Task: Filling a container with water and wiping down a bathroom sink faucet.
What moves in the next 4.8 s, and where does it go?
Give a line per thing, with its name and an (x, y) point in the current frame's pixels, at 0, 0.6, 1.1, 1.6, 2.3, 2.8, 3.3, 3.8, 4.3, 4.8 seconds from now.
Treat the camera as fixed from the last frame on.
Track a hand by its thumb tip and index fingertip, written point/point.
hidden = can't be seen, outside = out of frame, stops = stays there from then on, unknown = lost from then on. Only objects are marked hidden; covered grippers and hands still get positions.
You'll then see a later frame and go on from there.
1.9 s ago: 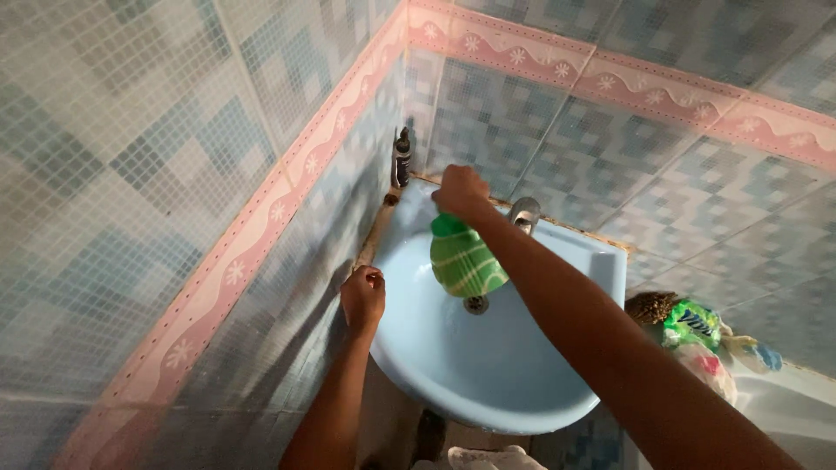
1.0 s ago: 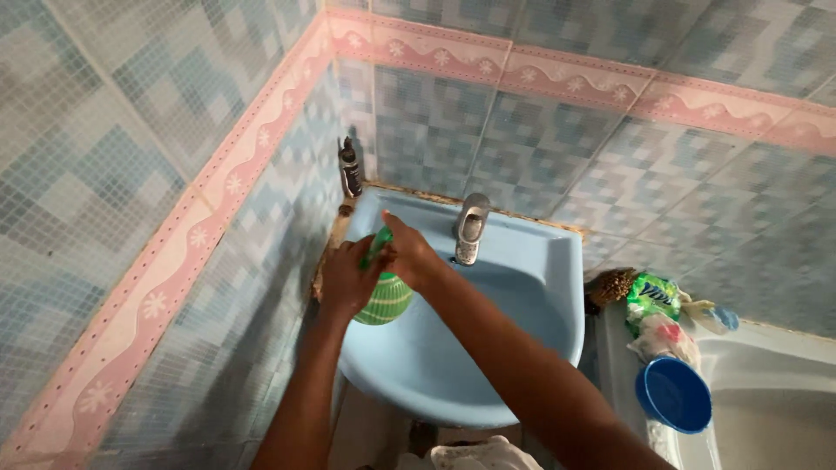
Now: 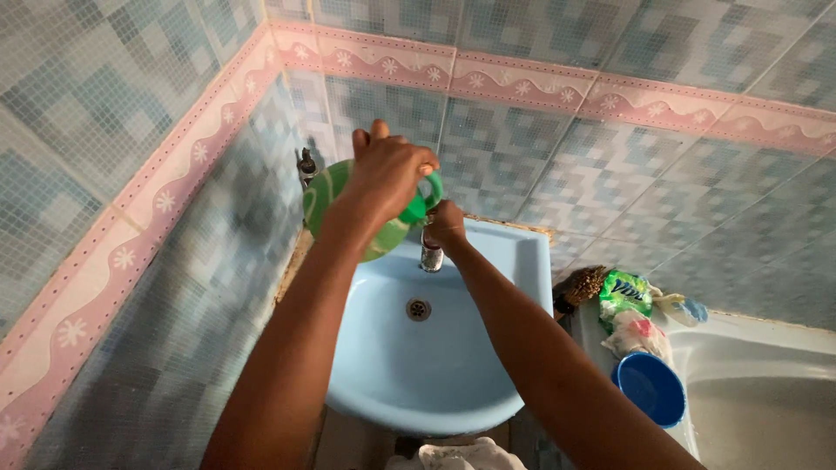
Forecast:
green striped plastic kettle: (355, 213) (351, 207) (278, 242) (304, 336) (384, 346) (544, 402) (579, 345) (587, 330) (576, 320) (597, 362)
round green kettle lid: (411, 209) (404, 209) (336, 229) (362, 335) (406, 309) (545, 369) (541, 318) (557, 305) (531, 306) (569, 340)
left hand: (417, 168)/(428, 174) (414, 173)/(424, 177) (332, 194)/(347, 195) (380, 292)/(382, 292) (404, 289)/(398, 264) (535, 364)/(547, 361) (477, 290)/(471, 298) (492, 279)/(493, 284) (481, 288)/(481, 292) (429, 300)/(429, 313)
right hand: (423, 214)/(428, 218) (411, 216)/(416, 205) (365, 236)/(357, 233) (376, 353)/(378, 357) (491, 323)/(475, 337) (563, 354)/(568, 346) (542, 290)/(535, 287) (566, 284)/(565, 292) (532, 281)/(533, 286) (562, 317)/(555, 310)

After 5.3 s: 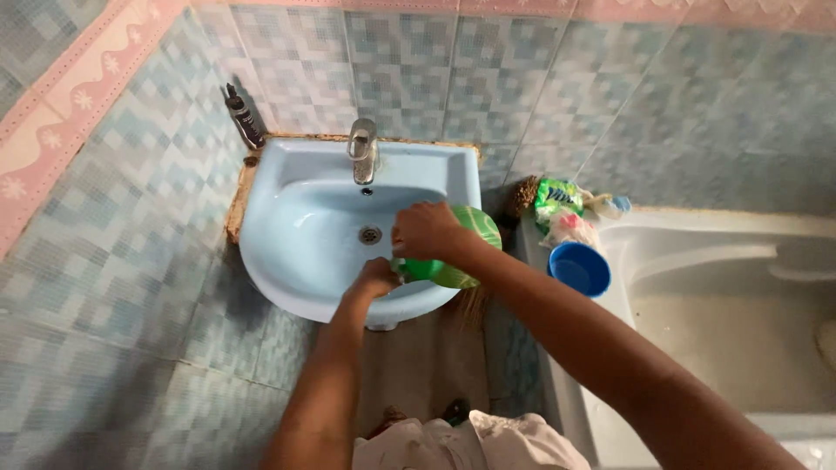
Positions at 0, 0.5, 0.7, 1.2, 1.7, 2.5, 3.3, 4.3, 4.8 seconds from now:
green striped plastic kettle: (457, 248) (492, 264) (461, 294) (505, 384) outside outside outside outside (823, 395)
round green kettle lid: (422, 266) (464, 303) (481, 318) (524, 356) outside outside outside outside outside
left hand: (401, 280)/(389, 278) (390, 303)/(403, 295) (372, 302)/(378, 297) (462, 312)/(466, 307) (813, 465)/(820, 462) outside outside outside outside
right hand: (400, 250)/(402, 246) (429, 270)/(434, 265) (407, 284)/(408, 280) (539, 351)/(549, 350) outside outside outside (828, 390)/(825, 384) (794, 393)/(793, 384)

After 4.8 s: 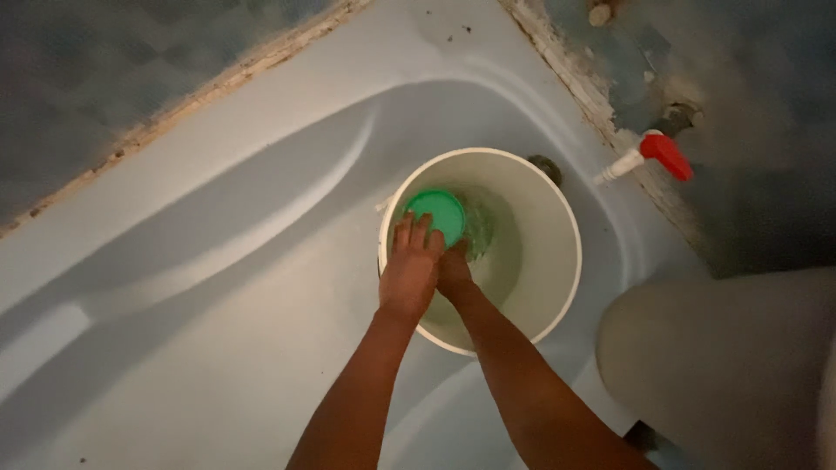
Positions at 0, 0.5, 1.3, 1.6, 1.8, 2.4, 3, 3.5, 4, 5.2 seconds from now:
green striped plastic kettle: (468, 231) (440, 284) outside hidden hidden hidden hidden hidden hidden hidden
round green kettle lid: (435, 218) (426, 224) outside hidden hidden hidden hidden hidden hidden hidden
right hand: (430, 263)/(429, 244) (451, 276)/(450, 270) outside unknown

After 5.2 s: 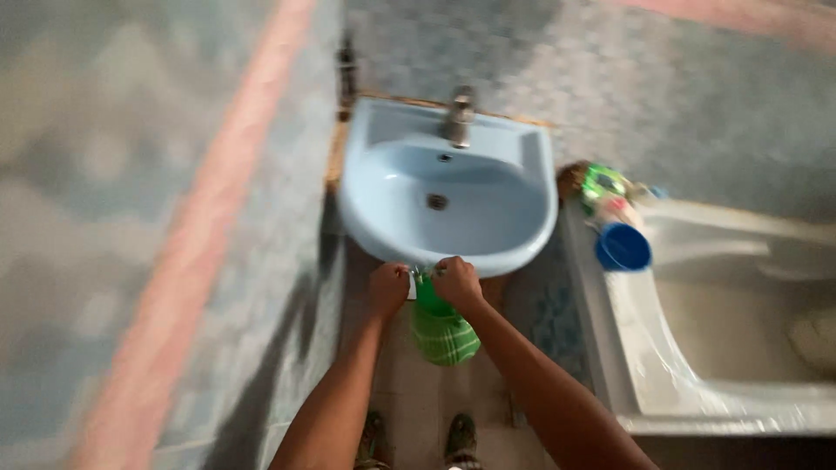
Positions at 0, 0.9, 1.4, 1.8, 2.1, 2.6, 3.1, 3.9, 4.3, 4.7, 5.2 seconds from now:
green striped plastic kettle: (444, 326) (595, 296) (587, 245) (600, 279) (569, 323) (473, 376) (452, 384) (443, 359) (454, 293) (449, 334) (437, 327)
round green kettle lid: (435, 294) (579, 272) (574, 223) (583, 257) (553, 300) (472, 357) (450, 370) (437, 341) (445, 272) (443, 312) (430, 305)
left hand: (405, 266)/(406, 277) (538, 270)/(536, 263) (539, 259)/(534, 252) (538, 260)/(534, 253) (507, 288)/(506, 291) (410, 337)/(412, 327) (418, 327)/(419, 320) (424, 312)/(421, 308) (422, 317)/(421, 311) (425, 316)/(425, 311) (416, 318)/(416, 313)
right hand: (432, 272)/(440, 267) (569, 253)/(568, 251) (569, 206)/(570, 204) (576, 237)/(574, 234) (544, 282)/(541, 273) (477, 348)/(485, 349) (457, 371)/(463, 359) (440, 333)/(443, 320) (447, 261)/(454, 259) (448, 304)/(455, 302) (436, 289)/(440, 291)

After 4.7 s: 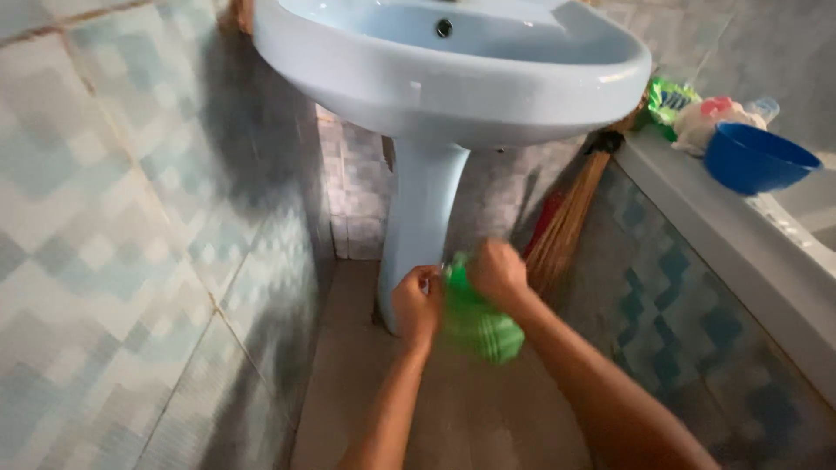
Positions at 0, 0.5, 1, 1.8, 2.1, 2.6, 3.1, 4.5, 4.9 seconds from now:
green striped plastic kettle: (481, 317) (459, 312) (467, 332) (488, 240) (490, 362) (448, 246) (457, 338) (455, 407) (483, 356)
round green kettle lid: (465, 281) (443, 276) (455, 301) (477, 212) (477, 336) (441, 207) (446, 308) (450, 383) (480, 333)
left hand: (433, 271)/(434, 268) (420, 290)/(421, 287) (431, 283)/(428, 278) (459, 260)/(456, 250) (443, 290)/(439, 284) (419, 286)/(408, 281) (410, 276)/(407, 269) (420, 327)/(420, 322) (425, 259)/(442, 298)
right hand: (472, 262)/(483, 262) (449, 245)/(456, 250) (462, 283)/(466, 265) (492, 199)/(495, 187) (478, 314)/(481, 299) (452, 183)/(451, 189) (457, 283)/(459, 270) (459, 370)/(457, 351) (481, 314)/(488, 298)

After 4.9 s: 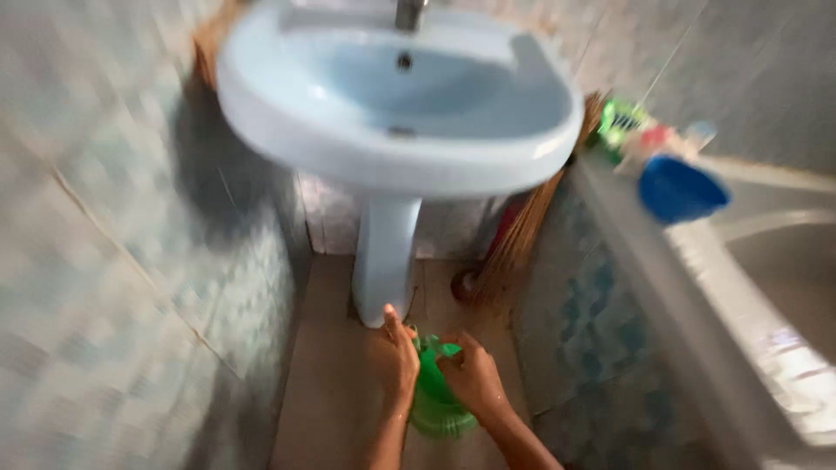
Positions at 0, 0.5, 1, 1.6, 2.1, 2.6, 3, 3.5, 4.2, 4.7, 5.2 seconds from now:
green striped plastic kettle: (441, 394) (586, 378) (592, 254) (339, 112) (399, 16) outside outside outside outside outside outside
round green kettle lid: (439, 373) (557, 320) (528, 201) (293, 68) outside outside outside outside outside outside outside
left hand: (392, 310)/(408, 339) (429, 230)/(429, 265) (355, 198)/(360, 211) (263, 128)/(270, 126) (269, 66)/(272, 67) outside outside outside outside outside outside
right hand: (440, 358)/(447, 340) (569, 279)/(552, 252) (512, 148)/(504, 148) (270, 24)/(285, 41) outside outside outside (359, 2)/(355, 38) outside outside (475, 68)/(480, 72)

